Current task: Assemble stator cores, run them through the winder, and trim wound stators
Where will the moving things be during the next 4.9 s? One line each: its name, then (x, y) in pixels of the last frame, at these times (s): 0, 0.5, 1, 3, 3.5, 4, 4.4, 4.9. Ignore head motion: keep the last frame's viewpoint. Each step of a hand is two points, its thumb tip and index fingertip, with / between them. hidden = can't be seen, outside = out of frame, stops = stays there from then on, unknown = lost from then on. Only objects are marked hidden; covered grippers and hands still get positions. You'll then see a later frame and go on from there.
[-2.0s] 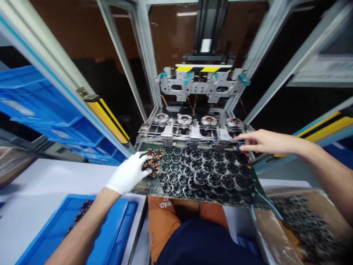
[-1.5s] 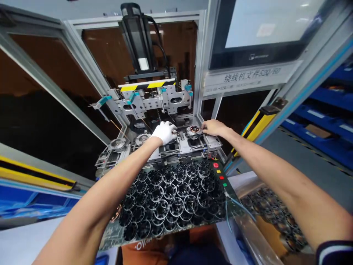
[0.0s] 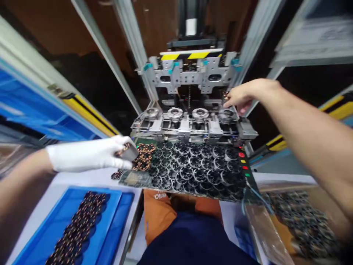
copper-wound stator: (164, 144) (130, 180) (121, 180) (126, 176) stops
copper-wound stator: (227, 98) (135, 184) (137, 176) stops
bare steel stator core: hidden hidden hidden (148, 116) (153, 122) (158, 154) (156, 164) (150, 139)
bare steel stator core: hidden hidden (182, 155) (184, 117) (180, 121) (176, 145) (174, 162) (169, 134)
right hand: (216, 106)/(227, 112) (125, 191)/(129, 187) (175, 167)/(173, 161) (177, 120)/(183, 111) (174, 127)/(180, 118) (169, 164)/(177, 134) (168, 183)/(175, 152) (162, 147)/(170, 126)

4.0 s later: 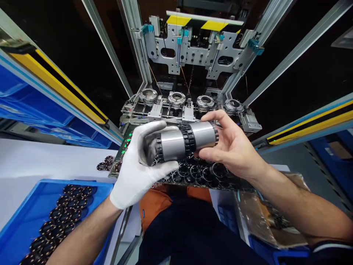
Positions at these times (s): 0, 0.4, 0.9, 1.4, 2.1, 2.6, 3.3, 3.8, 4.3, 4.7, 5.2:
bare steel stator core: (170, 145) (170, 155) (157, 125) (144, 85) (147, 89) (151, 96) (151, 93) stops
bare steel stator core: (202, 135) (211, 161) (192, 121) (178, 90) (178, 90) (177, 92) (177, 95) stops
bare steel stator core: hidden hidden hidden hidden hidden hidden hidden (211, 155) (196, 102) (195, 101) (191, 106)
bare steel stator core: hidden hidden hidden hidden hidden hidden hidden (240, 159) (251, 109) (235, 103) (227, 111)
left hand: (184, 167)/(168, 129) (182, 186)/(172, 153) (168, 140)/(157, 113) (149, 92)/(146, 80) (146, 95)/(145, 84) (148, 103)/(149, 80) (163, 104)/(153, 82) (216, 177)/(218, 174) (204, 115)/(199, 97) (199, 109)/(195, 92) (197, 112)/(191, 99)
right hand: (198, 160)/(204, 121) (212, 189)/(216, 146) (190, 138)/(197, 110) (177, 97)/(176, 86) (176, 101)/(174, 90) (175, 101)/(172, 90) (186, 117)/(181, 97) (233, 179)/(233, 176) (241, 119)/(247, 102) (230, 111)/(236, 95) (221, 117)/(225, 106)

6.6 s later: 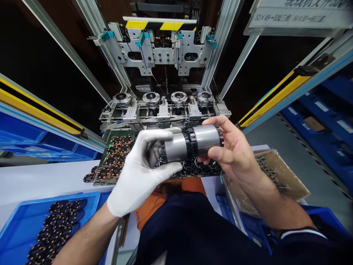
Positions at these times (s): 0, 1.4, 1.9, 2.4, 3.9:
bare steel stator core: (175, 148) (178, 89) (180, 89) (179, 90) (179, 95)
bare steel stator core: (207, 139) (209, 91) (207, 89) (203, 96) hidden
left hand: (186, 167)/(173, 136) (183, 97)/(181, 85) (185, 99)/(182, 86) (180, 98)/(180, 87) (118, 76)/(112, 77)
right hand: (206, 152)/(205, 124) (206, 98)/(206, 86) (207, 98)/(204, 88) (204, 111)/(200, 90) (185, 83)/(189, 82)

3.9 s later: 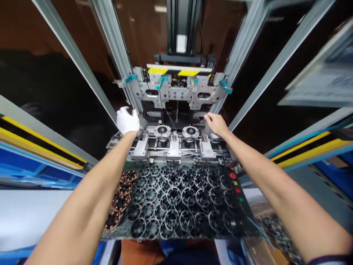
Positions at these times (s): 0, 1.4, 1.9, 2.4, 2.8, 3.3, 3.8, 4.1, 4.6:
copper-wound stator: hidden (92, 229) outside outside outside outside outside outside outside
left hand: (134, 113)/(127, 112) (104, 228)/(101, 216) unknown
right hand: (199, 122)/(201, 121) (250, 221)/(249, 209) (245, 217)/(245, 208) outside outside outside outside outside outside

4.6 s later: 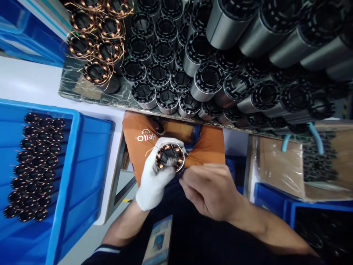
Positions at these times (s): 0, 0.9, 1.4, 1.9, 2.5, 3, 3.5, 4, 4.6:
copper-wound stator: (169, 159) (167, 165) (184, 174) (177, 175) (189, 181) (199, 165) (202, 190) (202, 198) (192, 187)
left hand: (173, 164)/(182, 146) (192, 177)/(186, 146) (199, 183)/(187, 141) (188, 181)/(187, 166) (191, 180)/(193, 169) (183, 169)/(192, 188) (209, 194)/(215, 178) (208, 195)/(211, 193) (193, 192)/(197, 182)
right hand: (182, 181)/(189, 193) (178, 189)/(192, 196) (184, 166)/(186, 166) unknown

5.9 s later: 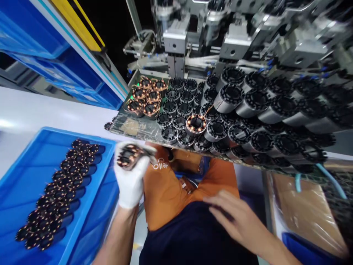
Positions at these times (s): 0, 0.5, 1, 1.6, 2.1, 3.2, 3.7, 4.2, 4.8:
copper-wound stator: (130, 157) (182, 191) (181, 188) (193, 186) (184, 185) (186, 209) (194, 233) (210, 211) (223, 230)
left hand: (149, 154)/(140, 143) (200, 207)/(192, 185) (207, 198)/(197, 176) (203, 187)/(202, 181) (203, 188)/(196, 181) (194, 210)/(195, 198) (205, 233)/(210, 221) unknown
right hand: (213, 208)/(203, 199) (211, 211)/(206, 215) (221, 222)/(214, 217) (224, 219)/(236, 234) (223, 234)/(236, 243) (217, 194)/(212, 192) (210, 224)/(215, 230) (222, 213)/(228, 222) (238, 241)/(245, 247)

